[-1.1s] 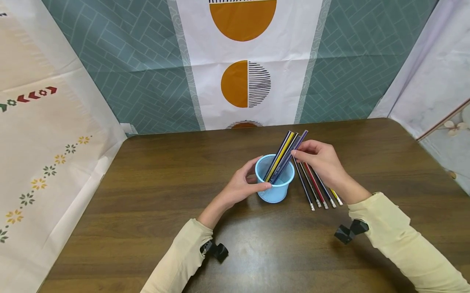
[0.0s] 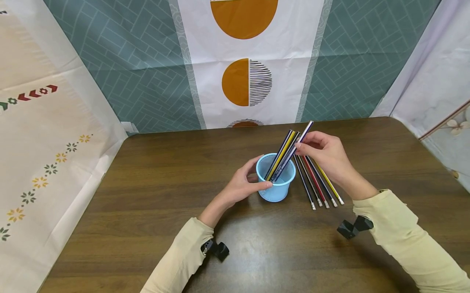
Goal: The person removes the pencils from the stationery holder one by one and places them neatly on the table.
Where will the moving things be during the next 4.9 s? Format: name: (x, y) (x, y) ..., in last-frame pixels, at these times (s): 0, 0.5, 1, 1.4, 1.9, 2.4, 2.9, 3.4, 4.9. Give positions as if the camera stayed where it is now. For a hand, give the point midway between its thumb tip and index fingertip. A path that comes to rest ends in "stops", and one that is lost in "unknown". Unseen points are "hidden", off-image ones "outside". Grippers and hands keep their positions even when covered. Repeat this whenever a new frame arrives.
purple striped pencil: (292, 152) (296, 149) (302, 141) (306, 137) (314, 131) (319, 133) (320, 138) (321, 145) (335, 156)
right hand: (296, 146) (299, 140) (304, 131) (309, 127) (316, 120) (319, 120) (319, 126) (317, 131) (328, 138)

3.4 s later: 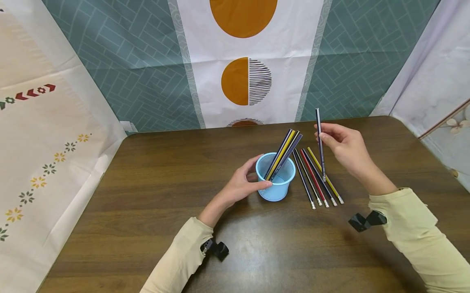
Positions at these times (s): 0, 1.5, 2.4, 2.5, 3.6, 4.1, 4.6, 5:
purple striped pencil: (321, 145) (334, 155) (335, 168) (336, 169) (335, 173) (334, 173) (335, 175) (337, 178)
right hand: (317, 131) (327, 137) (326, 151) (326, 152) (324, 159) stops

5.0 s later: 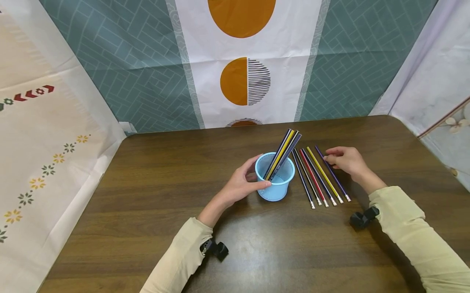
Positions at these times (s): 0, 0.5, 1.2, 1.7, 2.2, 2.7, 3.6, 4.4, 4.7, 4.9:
blue striped pencil: (285, 159) (285, 159) (285, 159) (285, 159) (285, 159) (285, 158) (288, 155) (294, 150) (296, 147) (297, 146)
right hand: (323, 155) (323, 149) (307, 149) (295, 151) (288, 154) (285, 156) (290, 151) (298, 142) (300, 139) (302, 137)

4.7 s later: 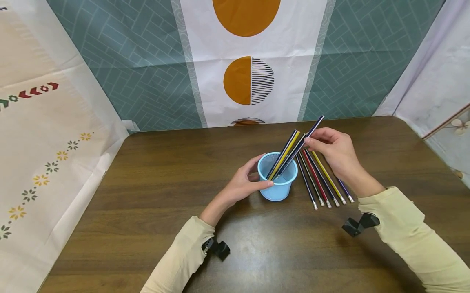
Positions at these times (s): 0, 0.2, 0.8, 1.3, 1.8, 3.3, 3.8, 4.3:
blue striped pencil: (300, 147) (301, 146) (307, 142) (309, 138) (318, 131) (326, 137) (325, 145) (326, 149)
right hand: (304, 139) (306, 137) (310, 134) (311, 130) (322, 121) (324, 124) (323, 129) (321, 133)

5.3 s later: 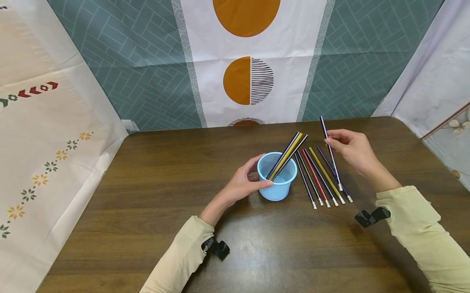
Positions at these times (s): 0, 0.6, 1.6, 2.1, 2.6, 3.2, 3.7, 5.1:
blue striped pencil: (331, 154) (338, 156) (344, 165) (344, 170) (343, 171) (343, 172) (343, 172) (349, 178)
right hand: (325, 136) (330, 139) (333, 148) (332, 154) (331, 156) (330, 156) (330, 157) (333, 150)

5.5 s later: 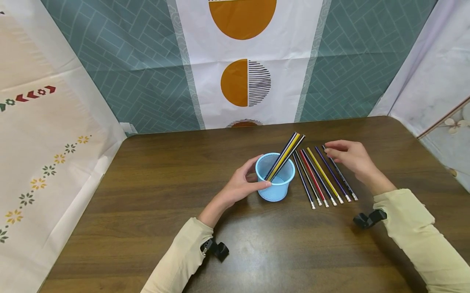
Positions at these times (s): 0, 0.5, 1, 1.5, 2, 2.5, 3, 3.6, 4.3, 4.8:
black striped pencil: (286, 160) (286, 160) (286, 160) (286, 160) (286, 160) (286, 160) (287, 160) (289, 158) (291, 153) (292, 152)
right hand: (325, 148) (318, 149) (307, 151) (297, 156) (290, 158) (289, 158) (288, 158) (291, 156) (292, 150) (294, 146)

